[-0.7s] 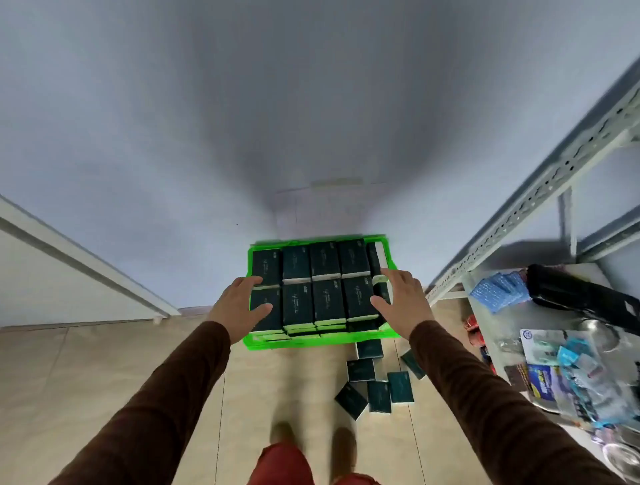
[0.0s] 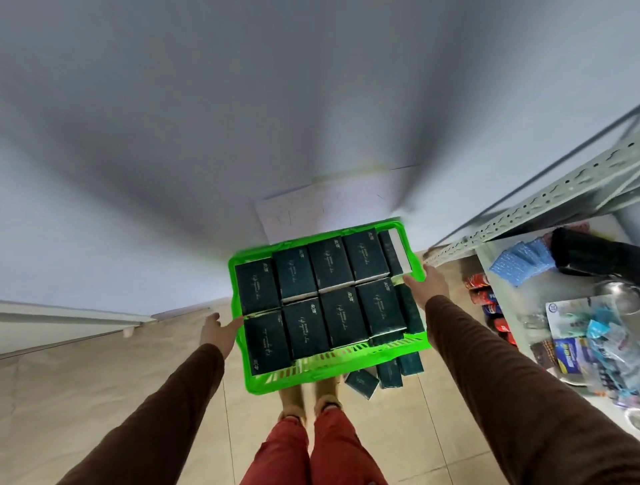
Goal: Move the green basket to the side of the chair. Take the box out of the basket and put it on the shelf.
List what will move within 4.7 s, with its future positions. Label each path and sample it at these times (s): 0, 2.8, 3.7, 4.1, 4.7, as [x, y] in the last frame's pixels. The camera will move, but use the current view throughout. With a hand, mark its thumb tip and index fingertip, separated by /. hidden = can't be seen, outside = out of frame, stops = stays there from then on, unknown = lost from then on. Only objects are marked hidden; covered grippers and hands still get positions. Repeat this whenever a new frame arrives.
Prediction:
green plastic basket: [328, 305] outside outside stops
dark green box: [257, 286] [257, 286] outside outside outside
dark green box: [295, 273] [295, 273] outside outside outside
left hand: [242, 317]/[219, 318] outside outside outside outside
right hand: [403, 276]/[422, 271] outside outside outside outside

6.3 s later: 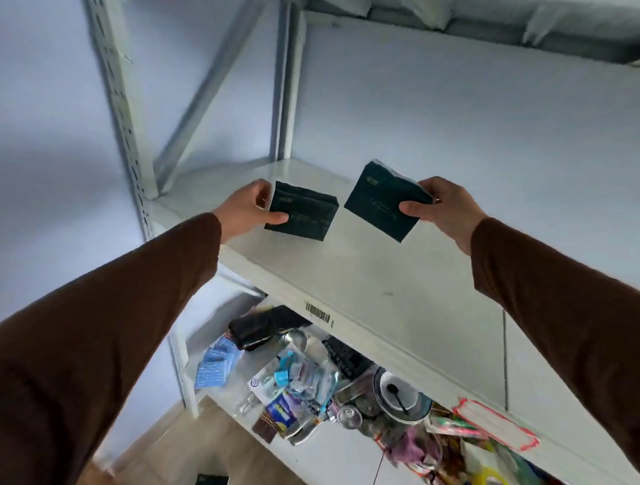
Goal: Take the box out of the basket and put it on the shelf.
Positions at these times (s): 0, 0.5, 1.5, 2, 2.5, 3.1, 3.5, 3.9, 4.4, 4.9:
dark green box: [302, 211] [294, 157] [303, 147] [301, 142] stops
dark green box: [387, 201] [349, 165] [341, 156] [334, 159] [331, 154] stops
left hand: [288, 220]/[278, 201] [284, 160]/[275, 147] [289, 150]/[281, 140] [287, 168]/[284, 165] [306, 184]/[304, 177] [522, 377]/[526, 348] outside outside outside outside
right hand: [400, 208]/[411, 199] [352, 168]/[359, 161] [341, 153]/[353, 148] [339, 159]/[349, 150] [347, 182]/[353, 168] [624, 439]/[625, 389] outside outside outside outside

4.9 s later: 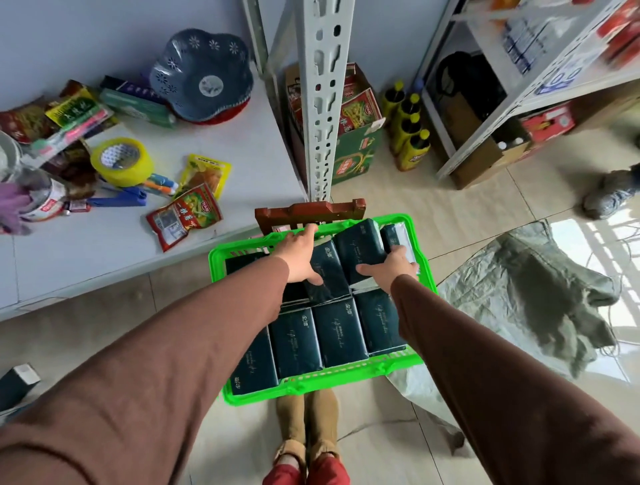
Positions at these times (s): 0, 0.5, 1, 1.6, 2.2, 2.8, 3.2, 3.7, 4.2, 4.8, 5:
dark green box: [326, 272] [164, 269] hidden hidden hidden hidden hidden hidden hidden hidden hidden
dark green box: [360, 250] [240, 217] hidden hidden hidden hidden hidden hidden hidden hidden hidden
left hand: [324, 282]/[313, 236] [134, 301]/[108, 246] unknown
right hand: [357, 264]/[389, 256] [249, 244]/[269, 195] unknown

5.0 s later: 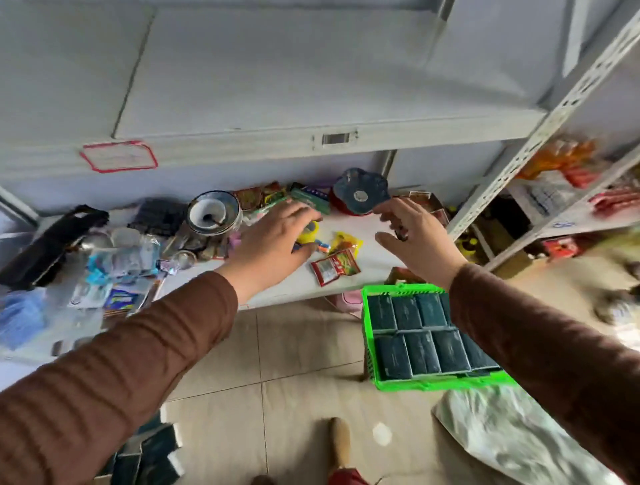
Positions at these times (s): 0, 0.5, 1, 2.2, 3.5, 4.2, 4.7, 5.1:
dark green box: [393, 356] [393, 356] [401, 364] [336, 299] outside outside outside outside
dark green box: [422, 353] [422, 353] [427, 357] [376, 258] outside outside outside outside
left hand: [312, 246]/[314, 218] [418, 328]/[413, 304] [401, 372]/[397, 342] [337, 297]/[307, 268] outside outside outside outside
right hand: [377, 235]/[374, 213] [460, 319]/[461, 304] [432, 373]/[441, 363] [401, 273]/[396, 250] outside outside outside outside

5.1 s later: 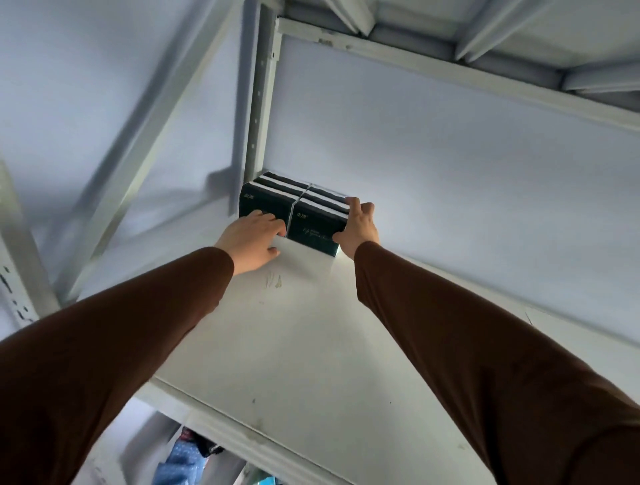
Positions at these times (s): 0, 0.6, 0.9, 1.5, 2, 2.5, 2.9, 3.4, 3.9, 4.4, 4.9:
dark green box: outside outside outside outside outside outside outside outside outside [299, 313] [251, 229]
dark green box: outside outside outside outside outside outside outside outside outside [432, 307] [332, 256]
left hand: [280, 247]/[283, 232] [418, 349]/[415, 319] outside outside outside outside outside outside outside [278, 317]/[262, 277] [239, 240]/[231, 212]
right hand: [339, 237]/[345, 206] [483, 351]/[481, 321] outside outside outside outside outside outside outside [448, 320]/[455, 294] [345, 266]/[356, 249]

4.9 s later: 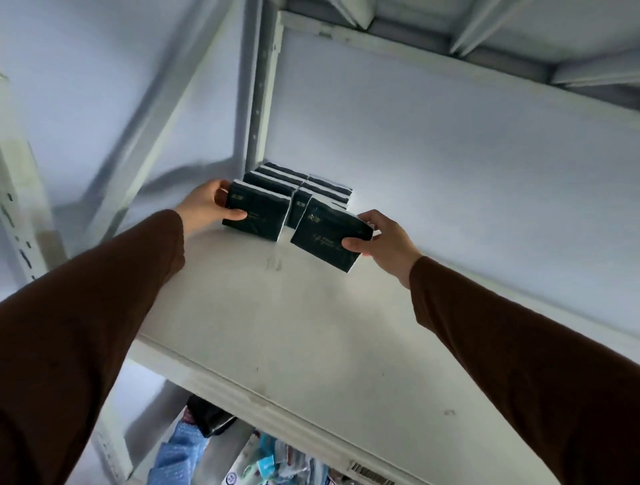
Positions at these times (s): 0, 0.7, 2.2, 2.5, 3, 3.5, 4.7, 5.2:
dark green box: [257, 210] [266, 199] hidden hidden hidden hidden hidden hidden
dark green box: [331, 234] [324, 219] hidden hidden hidden hidden hidden outside
left hand: [245, 220]/[238, 195] [252, 213]/[242, 187] outside outside outside outside outside outside
right hand: [343, 243]/[353, 228] [332, 224]/[348, 207] outside outside outside outside outside outside

